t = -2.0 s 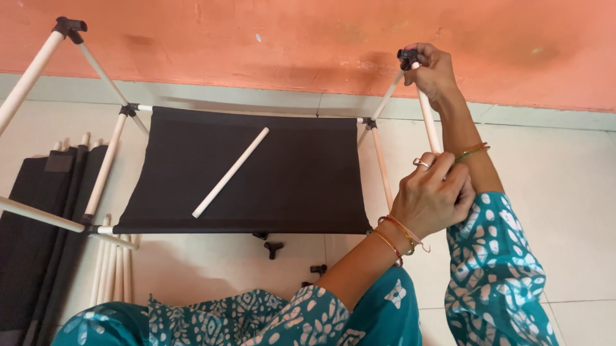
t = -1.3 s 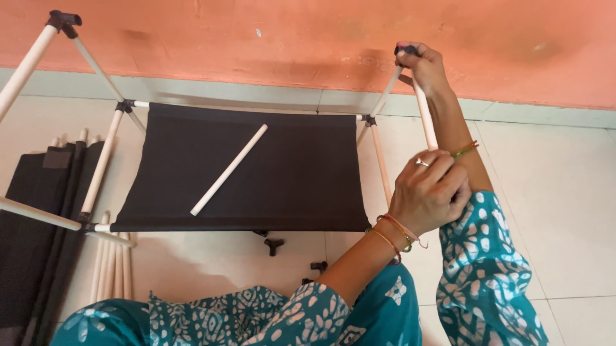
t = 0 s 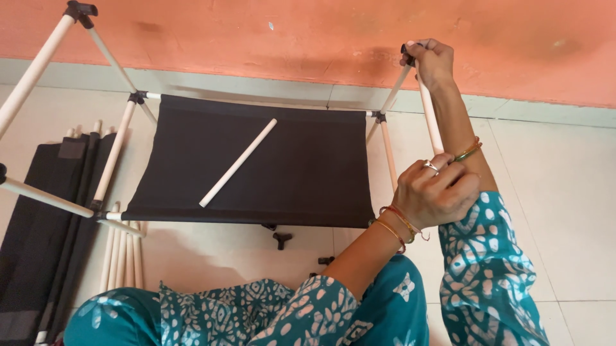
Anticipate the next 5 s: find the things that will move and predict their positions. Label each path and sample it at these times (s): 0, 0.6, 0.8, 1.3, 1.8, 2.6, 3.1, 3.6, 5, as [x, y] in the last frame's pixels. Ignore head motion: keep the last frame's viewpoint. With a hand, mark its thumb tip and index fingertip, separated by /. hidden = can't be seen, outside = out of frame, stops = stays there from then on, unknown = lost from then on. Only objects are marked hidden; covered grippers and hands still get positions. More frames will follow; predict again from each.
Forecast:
short white rod: [238, 162] [238, 162] [238, 162] [238, 162] [238, 162] [238, 162] [238, 162] [238, 162] [231, 269]
white pipe rack frame with black shelf: [258, 163] [260, 166] [256, 166] [262, 167] [256, 169] [259, 169] [261, 170] [259, 167] [260, 176]
white frame crossbar rod: [430, 115] [431, 112] [431, 112] [441, 125] [434, 121] [445, 121] [427, 126] stops
left hand: [474, 177]/[463, 184] [472, 178]/[466, 183] [476, 177]/[467, 181] [416, 213]/[417, 182] [290, 217]/[277, 195] [285, 229]/[278, 201] [285, 229]/[277, 201] [285, 230]/[275, 202] [187, 291]/[194, 280]
right hand: [410, 42]/[408, 49] [421, 39]/[407, 52] [414, 45]/[407, 53] [419, 62]/[424, 68] [422, 104]/[435, 93] [434, 114]/[446, 85] [401, 159]/[415, 118] [313, 212]/[321, 195] [312, 217]/[309, 210]

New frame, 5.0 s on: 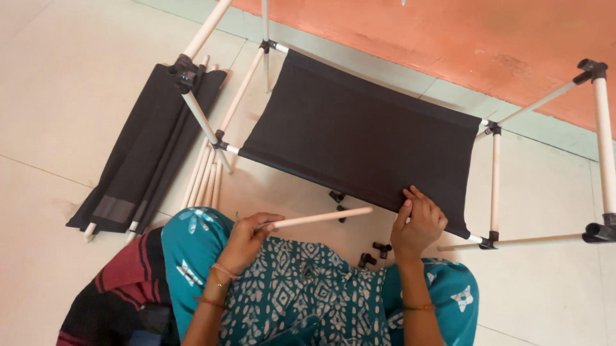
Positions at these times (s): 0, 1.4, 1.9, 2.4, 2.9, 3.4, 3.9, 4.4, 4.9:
short white rod: [316, 218] [290, 234] stops
black fabric shelf panel with two rods: [138, 149] [138, 149] [137, 142] [139, 142] [140, 143] [145, 150] [134, 114] [67, 75] [94, 85]
left hand: [276, 223]/[283, 216] [229, 194]/[227, 186] [129, 202]/[107, 188] [112, 213]/[91, 206] [115, 205]/[100, 200] [146, 205]/[127, 207] [136, 175]/[138, 182] [142, 146]/[137, 143] [190, 155]/[182, 153]

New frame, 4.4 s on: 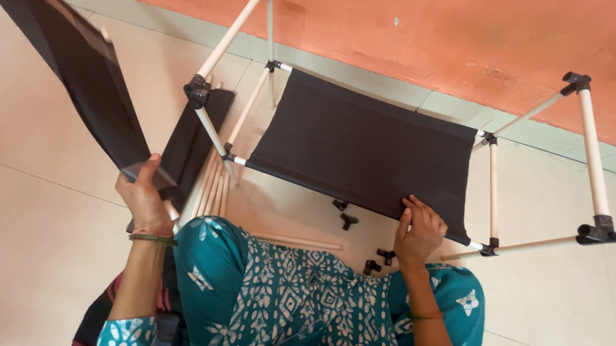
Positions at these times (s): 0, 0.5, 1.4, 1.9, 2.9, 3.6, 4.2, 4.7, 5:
black fabric shelf panel with two rods: [91, 96] [116, 103] [254, 108] [364, 112] [315, 151] [335, 166] [343, 187] [362, 181] [366, 168]
left hand: [155, 157]/[150, 155] [197, 162]/[191, 160] [310, 227]/[308, 200] [398, 277]/[386, 247] [325, 225]/[324, 217] [329, 245]/[321, 240] [330, 259]/[325, 251] [362, 262]/[364, 246] [387, 221]/[395, 219]
right hand: [408, 208]/[405, 202] [408, 208]/[406, 201] [408, 212]/[409, 205] [374, 246]/[376, 235] [353, 259]/[335, 264] [435, 242]/[424, 247] [456, 242]/[449, 239] [503, 241]/[501, 233] [535, 267]/[529, 262]

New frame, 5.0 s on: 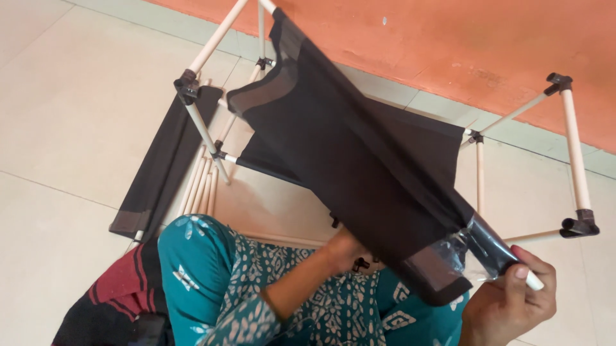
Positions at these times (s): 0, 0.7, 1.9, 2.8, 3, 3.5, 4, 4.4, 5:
black fabric shelf panel with two rods: [356, 168] [333, 161] [316, 171] [349, 154] [348, 154] [350, 156] [348, 159] [352, 152] [359, 152]
left hand: [376, 221]/[383, 219] [341, 186]/[348, 181] [326, 209]/[339, 198] [347, 198]/[355, 184] [352, 194]/[360, 179] [326, 190]/[329, 178] [337, 188]/[343, 175] [306, 163]/[307, 147] [163, 67]/[185, 60]
right hand: [518, 264]/[512, 260] [441, 253]/[444, 238] [401, 188]/[402, 174] [421, 123]/[432, 118] [407, 128]/[415, 118] [370, 186]/[365, 182] [361, 191]/[344, 191] [374, 182]/[361, 179] [385, 175]/[375, 166]

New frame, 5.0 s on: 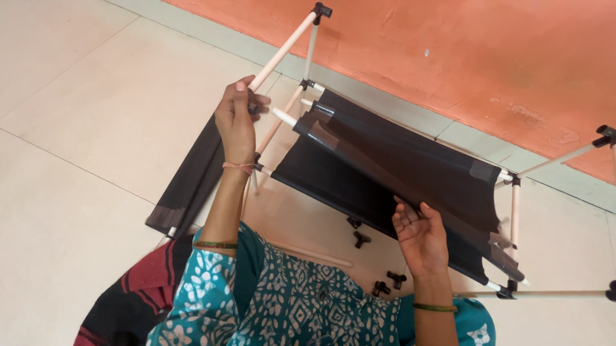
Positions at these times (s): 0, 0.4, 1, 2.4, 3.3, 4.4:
left hand: [236, 83]/[253, 78] [241, 84]/[256, 79] [242, 83]/[259, 76] [243, 84]/[261, 79] [242, 87]/[260, 79] [250, 93]/[265, 83]
right hand: [425, 203]/[414, 193] [421, 205]/[410, 196] [427, 209]/[418, 201] [430, 204]/[418, 195] [439, 194]/[423, 188] [367, 172]/[371, 157]

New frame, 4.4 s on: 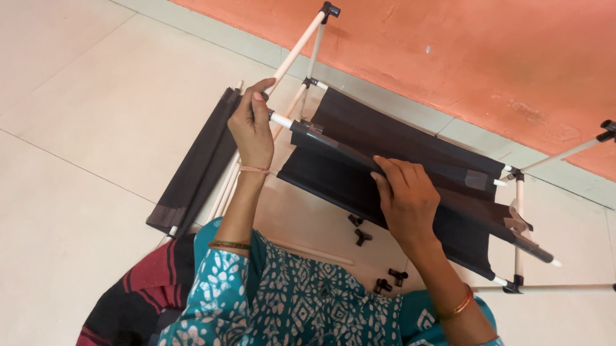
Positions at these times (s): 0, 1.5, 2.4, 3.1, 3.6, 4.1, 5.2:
black fabric shelf panel with two rods: [409, 181] [394, 190] [393, 185] [397, 183] [403, 185] [405, 187] [410, 186]
white pipe rack frame with black shelf: [390, 185] [390, 185] [412, 158] [412, 158] [415, 159] [412, 158] [410, 158]
left hand: [256, 91]/[271, 81] [257, 90]/[268, 80] [533, 251]/[536, 241] [588, 255]/[595, 250] [586, 253]/[601, 256] [598, 268]/[603, 266] [604, 270]/outside
right hand: [374, 172]/[378, 157] [459, 188]/[460, 180] outside outside outside outside outside

